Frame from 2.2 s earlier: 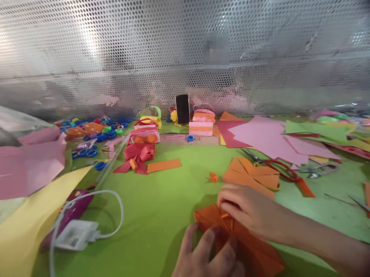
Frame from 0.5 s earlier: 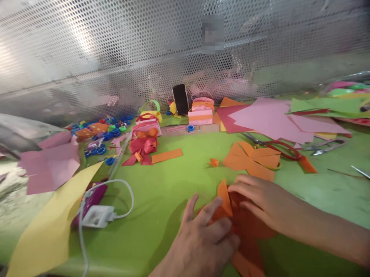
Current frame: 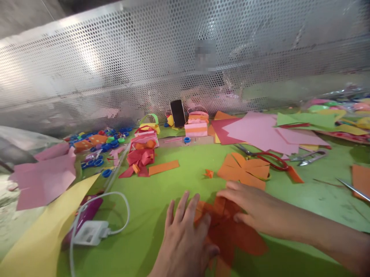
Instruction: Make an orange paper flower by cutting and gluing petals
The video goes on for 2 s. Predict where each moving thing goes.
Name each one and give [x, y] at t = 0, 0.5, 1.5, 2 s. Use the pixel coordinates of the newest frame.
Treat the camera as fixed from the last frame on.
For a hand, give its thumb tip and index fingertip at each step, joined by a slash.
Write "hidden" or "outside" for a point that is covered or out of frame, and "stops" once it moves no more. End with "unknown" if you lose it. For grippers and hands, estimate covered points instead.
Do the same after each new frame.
orange paper flower with slit petals: [227, 223] [222, 221] [226, 176] [218, 174]
left hand: [215, 247]/[209, 213] [205, 225]/[204, 188] [201, 155]/[214, 159] [207, 170]/[205, 171]
right hand: [239, 213]/[218, 199] [239, 211]/[222, 206] [234, 174]/[225, 161] [226, 147]/[219, 146]

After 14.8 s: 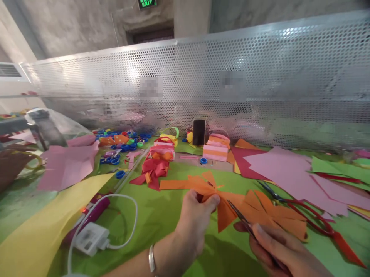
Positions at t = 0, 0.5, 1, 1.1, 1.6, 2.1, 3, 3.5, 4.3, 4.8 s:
orange paper flower with slit petals: [219, 200] [222, 200] [223, 198] [224, 199] [229, 204] [235, 210] [234, 212] [226, 204] [240, 220] [240, 224]
silver and pink utility knife: hidden hidden hidden [245, 222] [245, 221] [248, 221] [247, 223] [243, 221] [360, 237] [360, 237]
left hand: [223, 197]/[219, 190] [229, 200]/[223, 192] [231, 199]/[224, 190] [232, 200]/[224, 192] [242, 206]/[232, 199] [249, 212]/[238, 205] [249, 216]/[241, 207] [238, 205]/[227, 196] [249, 226]/[237, 210] [252, 230]/[238, 213]

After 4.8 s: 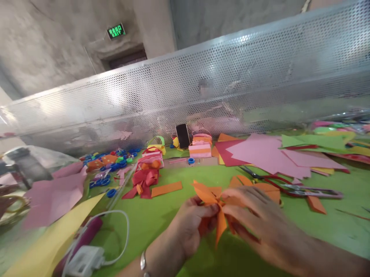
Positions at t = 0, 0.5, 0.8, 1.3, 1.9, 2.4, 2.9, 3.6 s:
orange paper flower with slit petals: [220, 208] [223, 210] [223, 210] [224, 205] [229, 226] [235, 232] [237, 233] [230, 233]
left hand: [226, 209]/[218, 199] [231, 212]/[224, 204] [229, 217]/[229, 202] [230, 209]/[223, 202] [215, 203]/[204, 192] [226, 248]/[223, 242] [228, 244]/[222, 223] [233, 249]/[225, 236]
right hand: [237, 214]/[225, 213] [231, 210]/[231, 216] [234, 209]/[232, 215] [234, 197]/[230, 197] [236, 202]/[230, 192] [241, 210]/[240, 213] [247, 214]/[237, 222] [235, 221]/[238, 234]

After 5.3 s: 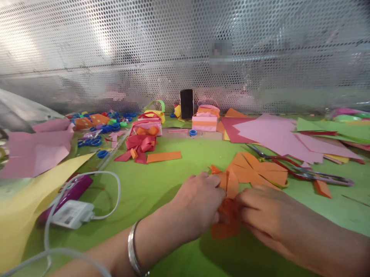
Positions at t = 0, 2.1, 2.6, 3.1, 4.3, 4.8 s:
orange paper flower with slit petals: [227, 205] [235, 205] [235, 205] [218, 210] [256, 193] [250, 193]
left hand: [229, 223]/[220, 204] [208, 189]/[217, 188] [206, 192]/[208, 175] [214, 185]/[209, 182] [251, 196]/[252, 183] [253, 200]/[253, 184]

